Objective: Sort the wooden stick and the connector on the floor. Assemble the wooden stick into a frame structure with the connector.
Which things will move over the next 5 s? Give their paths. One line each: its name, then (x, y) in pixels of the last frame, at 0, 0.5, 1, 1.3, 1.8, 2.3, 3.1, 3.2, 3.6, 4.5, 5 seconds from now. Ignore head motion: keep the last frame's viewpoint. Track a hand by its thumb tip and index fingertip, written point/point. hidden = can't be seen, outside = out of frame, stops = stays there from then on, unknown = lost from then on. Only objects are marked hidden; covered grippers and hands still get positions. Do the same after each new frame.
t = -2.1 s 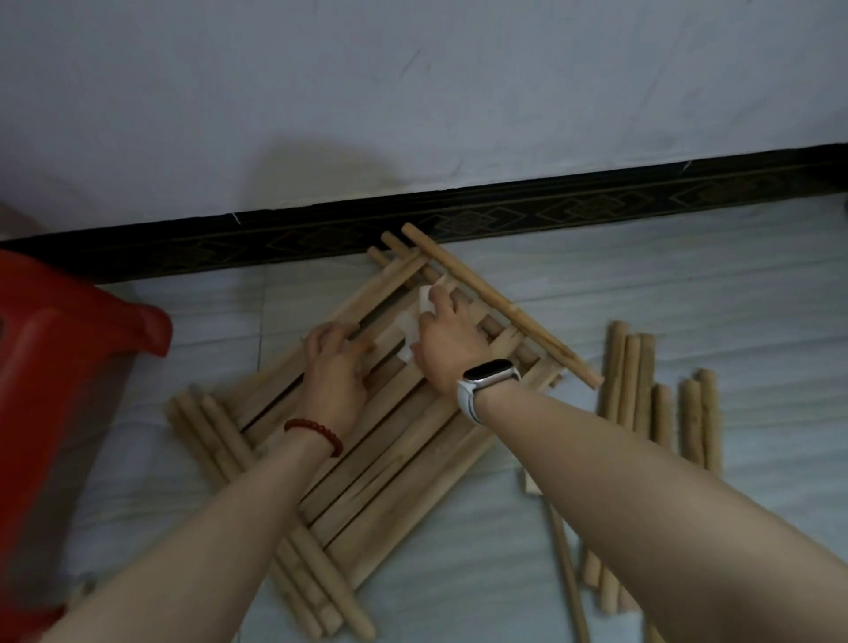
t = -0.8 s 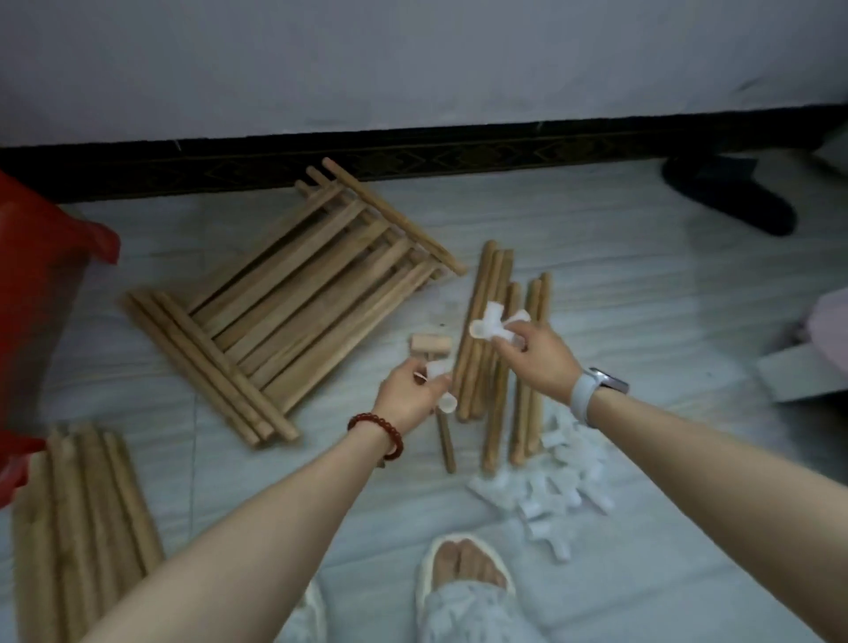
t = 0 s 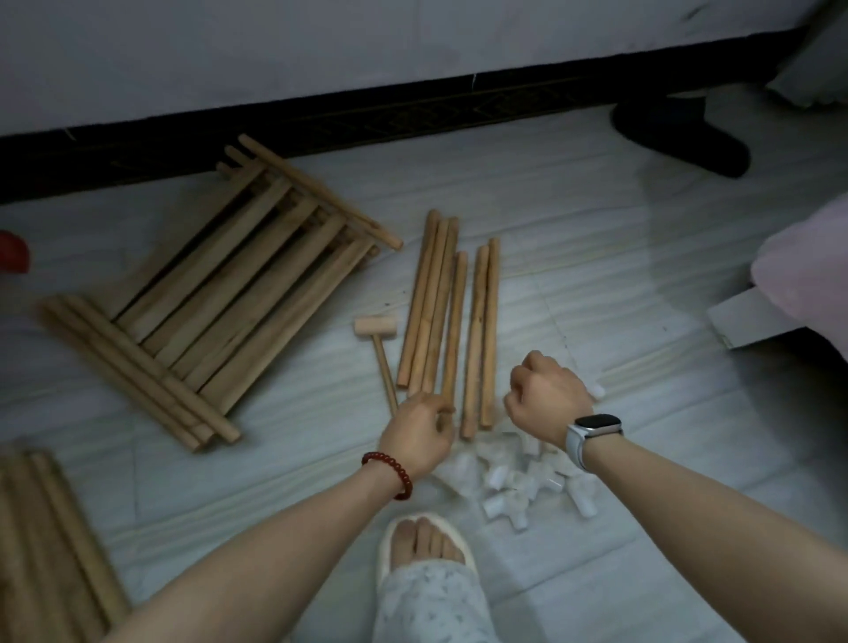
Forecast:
slatted wooden panel: (236, 281) (236, 281) (216, 263) (183, 223) (134, 304) (192, 347) outside hidden hidden outside outside
white plastic connector: hidden hidden hidden hidden hidden hidden hidden hidden hidden (355, 490) (372, 451)
left hand: (449, 415)/(453, 401) (204, 404)/(160, 379) (175, 374)/(120, 362) (145, 338)/(121, 315) outside (80, 438)/(86, 446) unknown
right hand: (513, 385)/(519, 385) (306, 342)/(312, 351) (257, 300)/(260, 292) (240, 274)/(234, 267) (358, 401)/(348, 409) (427, 464)/(414, 441) unknown

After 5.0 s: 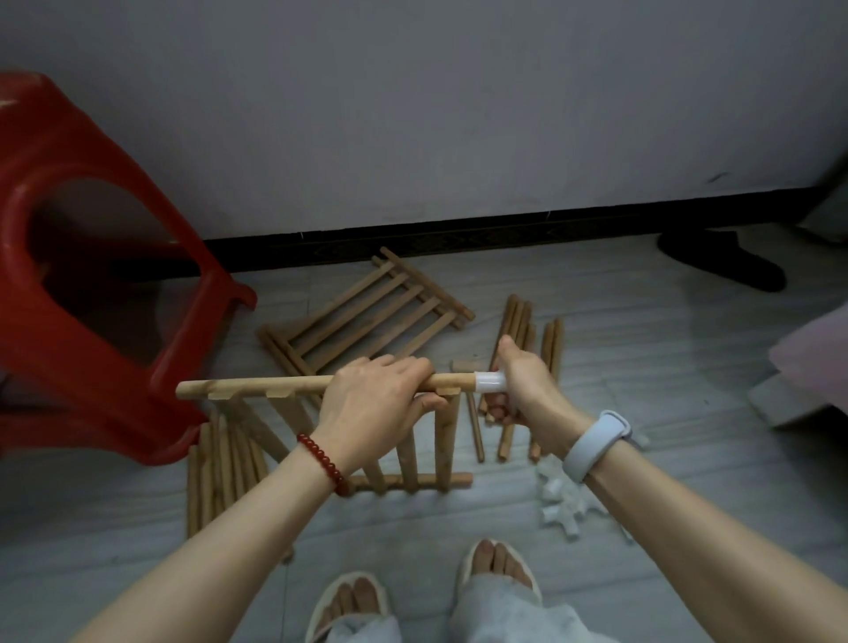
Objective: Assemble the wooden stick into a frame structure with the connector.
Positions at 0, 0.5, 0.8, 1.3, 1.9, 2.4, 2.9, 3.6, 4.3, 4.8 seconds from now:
slatted wooden panel: (358, 427) (362, 404) (365, 390) (359, 388) (354, 379) (398, 403) (388, 452) (388, 453) (384, 451) (389, 456)
white plastic connector: (493, 382) (500, 354) (495, 336) (469, 324) (427, 285) (285, 300) (227, 381) (229, 386) (228, 390) (245, 393)
white plastic connector: hidden hidden hidden hidden (524, 442) (557, 351) (547, 340) (540, 344) (528, 376) (520, 371)
left hand: (451, 384)/(435, 374) (450, 369)/(445, 345) (457, 347)/(445, 324) (440, 328)/(427, 306) (392, 293)/(388, 275) (259, 324)/(289, 313) (243, 363)/(245, 370) (230, 365)/(242, 366) (227, 365)/(238, 366) (222, 370)/(236, 370)
right hand: (501, 333)/(484, 371) (557, 430)/(550, 418) (556, 500)/(546, 479) (551, 489)/(540, 456) (531, 443)/(531, 433) (583, 357)/(565, 349) (580, 329)/(559, 331) (532, 331)/(551, 337) (514, 340)/(504, 332) (517, 331)/(508, 347)

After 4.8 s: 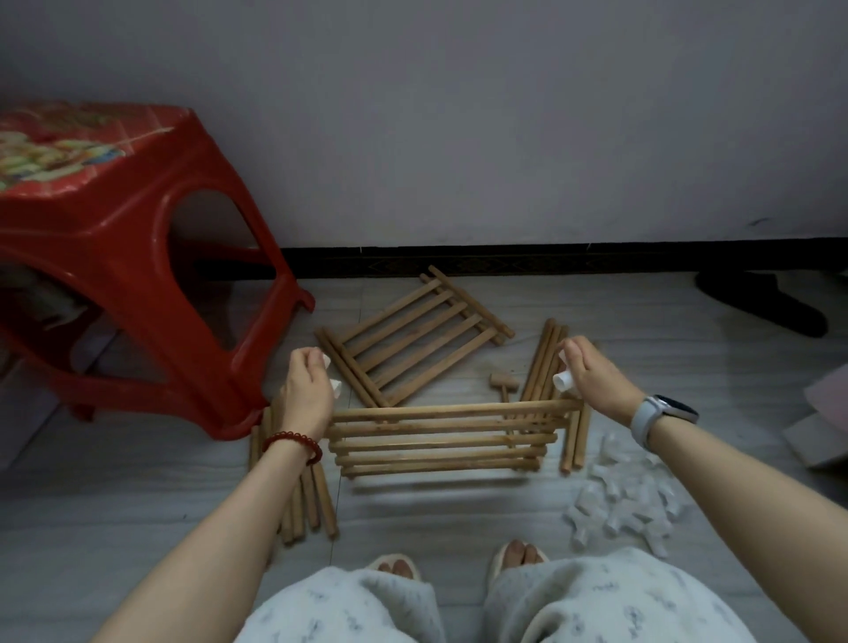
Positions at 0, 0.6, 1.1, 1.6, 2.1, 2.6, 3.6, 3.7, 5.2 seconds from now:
slatted wooden panel: (444, 437) (446, 434) (486, 345) (440, 297) (446, 360) (452, 368) (450, 365) (446, 365) (432, 370)
white plastic connector: (327, 371) (308, 387) (302, 347) (381, 405) hidden hidden hidden hidden hidden
white plastic connector: (564, 374) (574, 375) (509, 203) (261, 227) hidden hidden hidden hidden hidden
white plastic connector: hidden hidden hidden hidden hidden hidden (424, 364) (392, 349) (332, 354)
left hand: (312, 348)/(320, 351) (467, 420)/(469, 383) (445, 319)/(452, 326) (365, 297)/(361, 309) (359, 324)/(356, 341) (355, 366)/(350, 373) (370, 378)/(381, 378) (373, 378)/(382, 376) (330, 327)/(332, 334)
right hand: (564, 338)/(554, 352) (581, 390)/(555, 389) (609, 350)/(623, 334) (531, 249)/(533, 260) (410, 351)/(401, 338) (568, 511)/(566, 479) (436, 368)/(423, 341) (404, 354)/(390, 327) (398, 359)/(392, 360)

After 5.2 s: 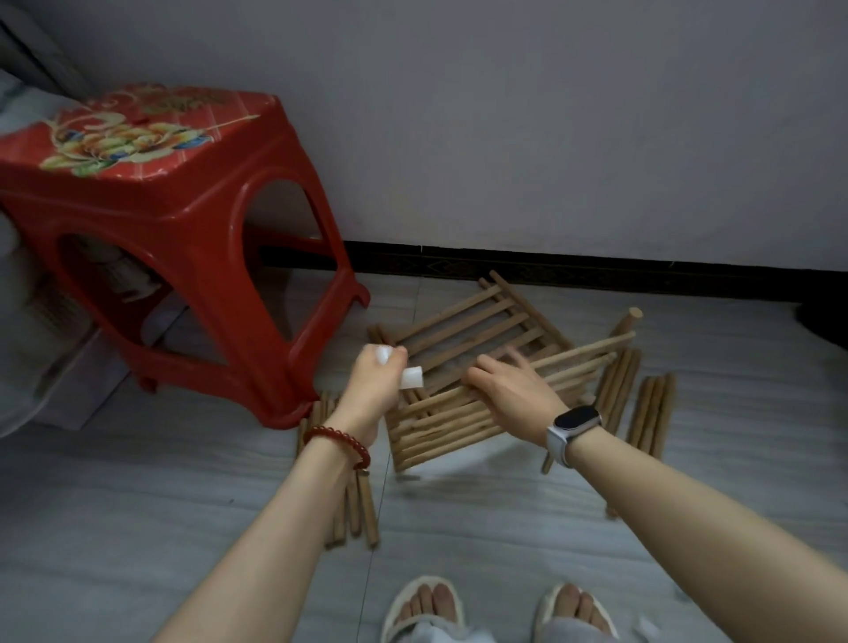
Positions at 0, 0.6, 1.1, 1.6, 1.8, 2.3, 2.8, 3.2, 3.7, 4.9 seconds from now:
slatted wooden panel: (504, 398) (497, 430) (499, 427) (513, 424) (506, 423) (503, 423) (500, 420) (497, 419) (494, 419) (499, 446)
white plastic connector: (400, 370) (374, 398) (347, 391) (363, 399) (367, 397) (369, 399) (366, 392) (364, 391) (363, 389) (346, 459)
white plastic connector: hidden hidden hidden hidden (639, 626) (671, 419) (677, 335) (667, 331) (651, 331) (640, 416)
left hand: (401, 341)/(401, 348) (375, 360)/(385, 366) (443, 355)/(426, 368) (548, 391)/(538, 386) (548, 388)/(535, 386) (557, 393)/(541, 400) (554, 390)/(540, 400) (551, 390)/(538, 401) (541, 398)/(538, 400) (517, 444)/(519, 439)
right hand: (468, 382)/(459, 381) (441, 410)/(442, 415) (539, 423)/(516, 394) (632, 621)/(633, 585) (638, 622)/(638, 611) (681, 409)/(686, 408) (674, 333)/(693, 322) (661, 341)/(682, 332) (670, 357)/(650, 315) (635, 394)/(649, 374)

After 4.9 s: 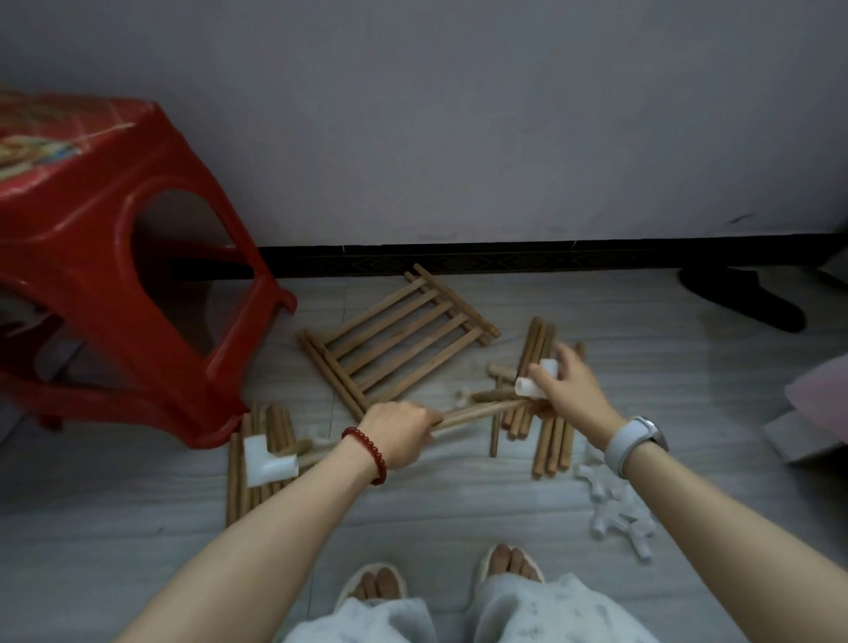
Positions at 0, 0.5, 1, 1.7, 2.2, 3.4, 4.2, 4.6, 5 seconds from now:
slatted wooden panel: (417, 427) (398, 447) (408, 456) (445, 494) (459, 468) (430, 501) (428, 498) (421, 502) (425, 523)
white plastic connector: hidden (452, 361) (460, 357) (480, 378) (489, 351) (466, 375) (482, 370) (495, 384) (498, 408)
white plastic connector: hidden (309, 384) (320, 376) (335, 418) (350, 406) (321, 418) (327, 400) (326, 402) (335, 421)
white plastic connector: (266, 463) (291, 544) (326, 575) outside (384, 612) hidden hidden outside hidden
white plastic connector: (537, 381) (520, 505) (516, 531) (605, 531) (600, 518) hidden (567, 571) (547, 607) (553, 624)
left hand: (433, 423)/(436, 418) (422, 489)/(429, 471) (350, 447)/(332, 420) (343, 472)/(341, 472) (361, 459)/(359, 458) (373, 414)/(358, 389) (337, 407)/(315, 387) (311, 389)/(316, 391) (319, 408)/(330, 413)
right hand: (529, 362)/(543, 342) (521, 494)/(533, 488) (502, 450)/(510, 450) (529, 444)/(532, 450) (540, 422)/(542, 423) (503, 444)/(504, 443) (510, 446)/(511, 451) (504, 455)/(513, 475) (493, 438)/(513, 431)

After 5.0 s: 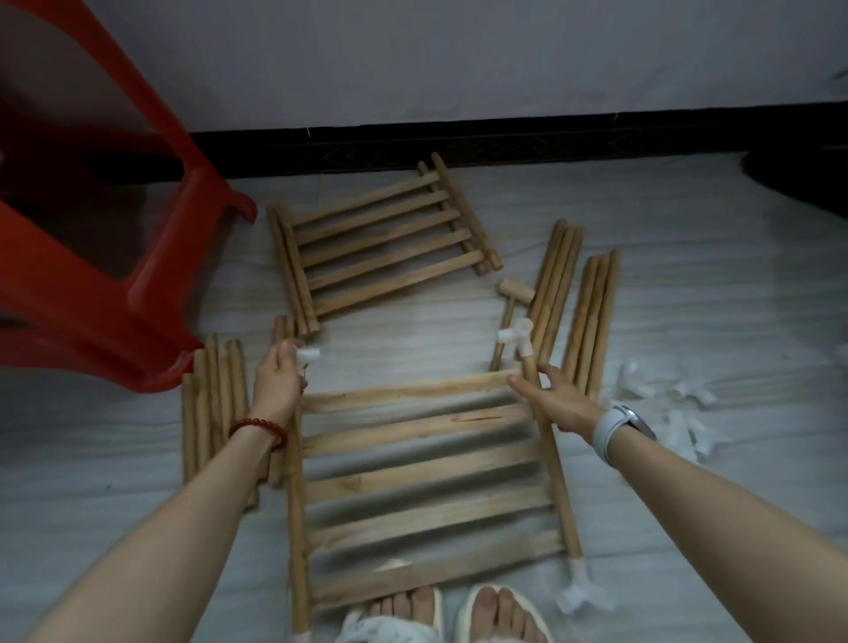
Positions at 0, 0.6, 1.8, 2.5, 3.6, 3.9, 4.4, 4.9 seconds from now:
slatted wooden panel: (424, 475) (408, 468) (425, 445) stops
white plastic connector: (517, 335) (474, 328) (495, 326) stops
white plastic connector: (305, 357) (284, 380) (320, 346) (316, 351) stops
white plastic connector: (582, 591) (567, 558) (568, 538) hidden (557, 536) (557, 536) (557, 536) hidden
round wooden stick: hidden hidden hidden (260, 369) (385, 336) (294, 260) (231, 299) (255, 289)
round wooden stick: hidden hidden hidden (271, 368) (405, 339) (525, 284) (563, 255) (545, 249)
left hand: (283, 341)/(300, 345) (267, 359)/(273, 365) (313, 348)/(311, 337) (273, 391)/(249, 379) (381, 381)/(368, 380) (309, 310)/(302, 301) (270, 303)/(265, 304) (281, 302)/(273, 306)
right hand: (509, 372)/(532, 361) (485, 344)/(481, 365) (500, 318)/(502, 313) (452, 355)/(463, 313) (384, 324)/(390, 346) (522, 265)/(514, 288) (560, 239)/(553, 257) (538, 235)/(546, 241)

